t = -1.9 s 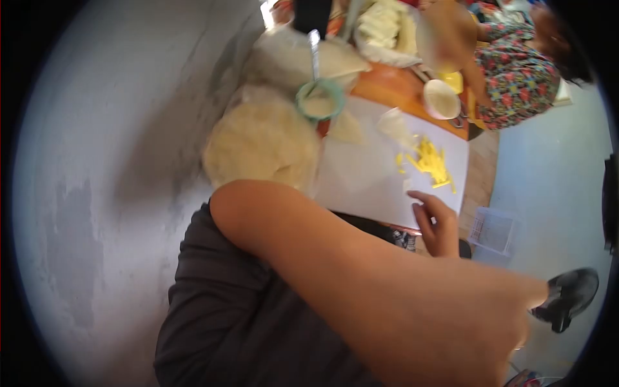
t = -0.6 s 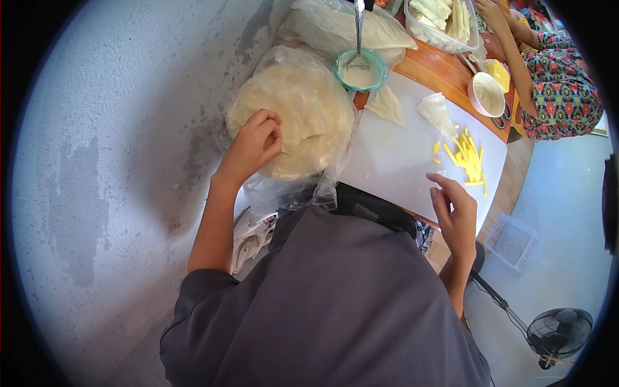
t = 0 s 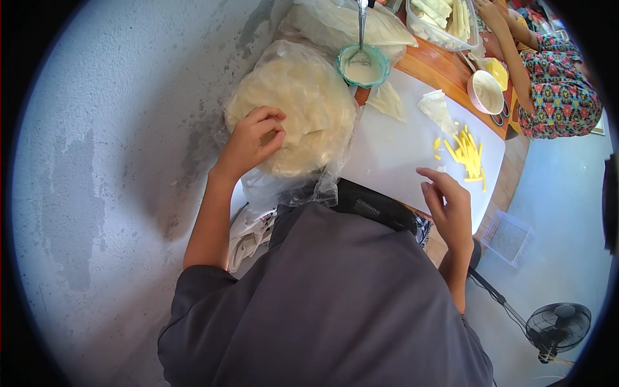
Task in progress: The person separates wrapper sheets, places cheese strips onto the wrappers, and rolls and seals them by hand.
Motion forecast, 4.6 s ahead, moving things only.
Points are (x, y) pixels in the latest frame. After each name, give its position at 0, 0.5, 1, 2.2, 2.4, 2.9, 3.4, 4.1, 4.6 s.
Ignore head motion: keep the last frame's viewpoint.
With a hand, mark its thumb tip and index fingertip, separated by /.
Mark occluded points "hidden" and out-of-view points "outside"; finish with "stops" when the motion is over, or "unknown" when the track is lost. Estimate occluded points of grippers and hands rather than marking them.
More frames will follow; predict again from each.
large translucent wrapper sheet: (293, 139) (289, 143) (247, 104) (411, 152) (412, 150) (399, 163) (401, 156) (409, 153) (409, 153)
small translucent wrapper piece: (436, 110) (436, 110) (436, 110) (436, 107) (433, 112) (417, 149) (408, 148) (418, 150) (418, 150)
left hand: (282, 140)/(278, 135) (276, 146)/(275, 140) (207, 98)/(216, 88) (381, 155)/(388, 158) (390, 163)/(403, 159) (415, 144)/(414, 138) (398, 142)/(402, 127) (401, 170)/(406, 162) (402, 172)/(406, 162)
right hand: (424, 186)/(420, 172) (321, 165)/(311, 156) (307, 159)/(300, 144) (448, 120)/(455, 103) (445, 116)/(453, 98) (428, 159)/(438, 129) (414, 171)/(427, 142) (485, 173)/(492, 159) (476, 156)/(486, 139)

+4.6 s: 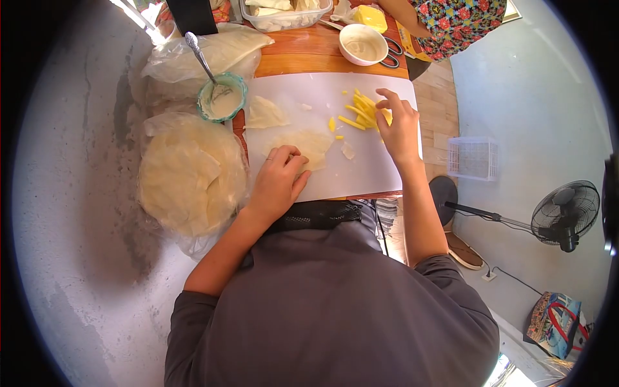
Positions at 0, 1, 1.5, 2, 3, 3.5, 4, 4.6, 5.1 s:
left hand: (306, 174)/(304, 162) (300, 170)/(297, 159) (293, 168)/(290, 157) (290, 169)/(286, 158) (287, 174)/(288, 165) (291, 176)/(291, 168) (290, 167)/(290, 160) (288, 161)/(287, 156) (293, 164)/(288, 158)
right hand: (380, 113)/(379, 91) (386, 107)/(387, 84) (391, 108)/(394, 86) (391, 110)/(395, 89) (305, 168)/(292, 149) (303, 178)/(296, 160) (312, 166)/(308, 153) stops

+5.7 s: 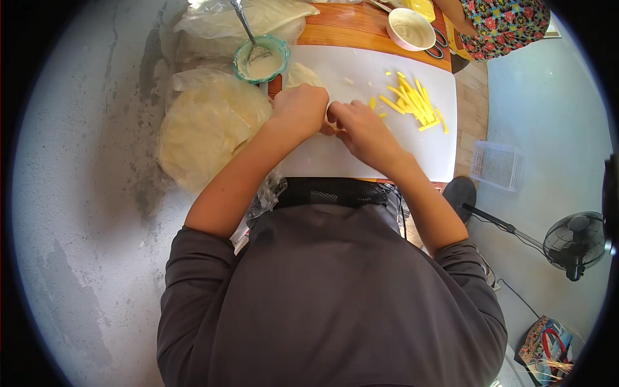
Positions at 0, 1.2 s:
large translucent wrapper sheet: (329, 116) (347, 123)
left hand: (325, 130)/(313, 117) outside
right hand: (336, 132)/(336, 122) (364, 112)/(372, 89)

